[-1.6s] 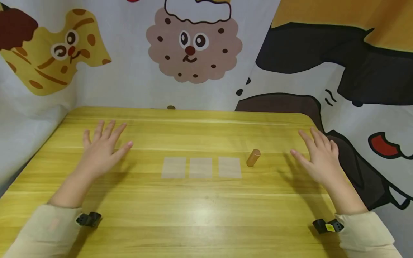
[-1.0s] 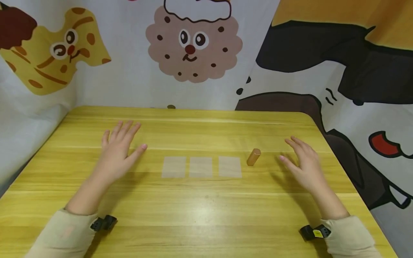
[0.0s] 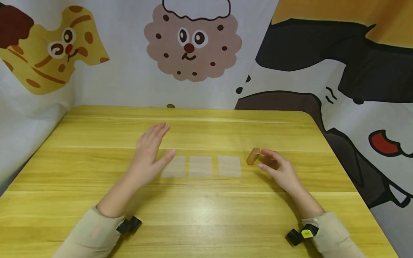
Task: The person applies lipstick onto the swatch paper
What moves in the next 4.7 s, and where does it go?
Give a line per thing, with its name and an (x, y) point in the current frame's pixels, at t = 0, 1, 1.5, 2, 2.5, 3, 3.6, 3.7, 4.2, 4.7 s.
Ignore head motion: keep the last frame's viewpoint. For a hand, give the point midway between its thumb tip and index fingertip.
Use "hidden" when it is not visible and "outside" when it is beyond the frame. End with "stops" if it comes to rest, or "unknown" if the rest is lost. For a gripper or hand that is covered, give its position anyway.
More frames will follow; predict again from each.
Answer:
rose-gold lipstick cap: (255, 153) (255, 153) (255, 153) (257, 151) (256, 152) (251, 156) (243, 163) (242, 164) (237, 168) (234, 168)
red lipstick in rose-gold tube: (250, 161) (250, 161) (250, 161) (252, 159) (252, 160) (249, 165) (243, 171) (242, 172) (240, 174) (239, 176)
left hand: (173, 138) (200, 142) (211, 140) (221, 137) (230, 143) (233, 149) (238, 161) (239, 163) (239, 168) (237, 170)
right hand: (263, 158) (254, 161) (254, 162) (257, 162) (257, 163) (251, 165) (245, 171) (244, 172) (240, 176) (239, 176)

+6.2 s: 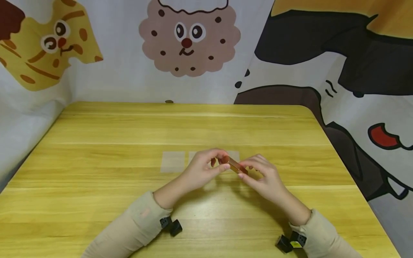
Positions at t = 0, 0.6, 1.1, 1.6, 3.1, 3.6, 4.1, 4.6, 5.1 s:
rose-gold lipstick cap: (230, 162) (220, 150) (206, 141) (197, 136) (161, 126) (158, 128) (158, 131) (158, 134) (158, 136)
left hand: (231, 164) (219, 150) (205, 141) (195, 137) (164, 126) (160, 129) (159, 133) (159, 135) (160, 137)
right hand: (240, 171) (245, 171) (249, 171) (249, 170) (248, 173) stops

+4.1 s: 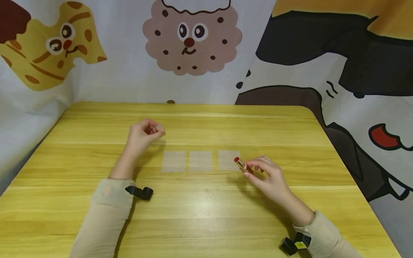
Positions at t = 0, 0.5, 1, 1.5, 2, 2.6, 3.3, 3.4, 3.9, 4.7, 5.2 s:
rose-gold lipstick cap: (160, 129) (160, 132) (160, 133) (161, 135) stops
left hand: (162, 130) (161, 133) (162, 135) (163, 137) (163, 138) (164, 138) (161, 130) (161, 128) (169, 125) (198, 138) (212, 149)

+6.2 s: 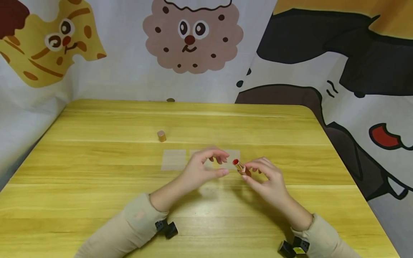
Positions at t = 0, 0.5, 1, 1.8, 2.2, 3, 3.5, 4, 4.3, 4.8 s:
red lipstick in rose-gold tube: (240, 168) (239, 168) (237, 170) (235, 172) (235, 172) stops
left hand: (230, 165) (235, 168) (238, 170) (237, 172) (236, 172) (237, 173) stops
right hand: (244, 173) (242, 174) (241, 176) (240, 178) stops

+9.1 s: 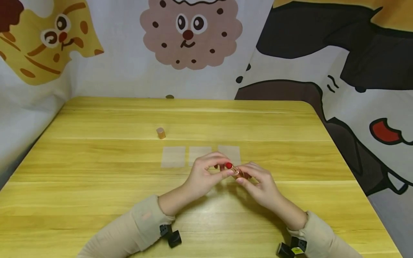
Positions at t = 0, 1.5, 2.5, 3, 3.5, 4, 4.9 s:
left hand: (235, 171) (231, 167) (186, 149) (169, 149) (161, 152) (164, 156) (167, 157)

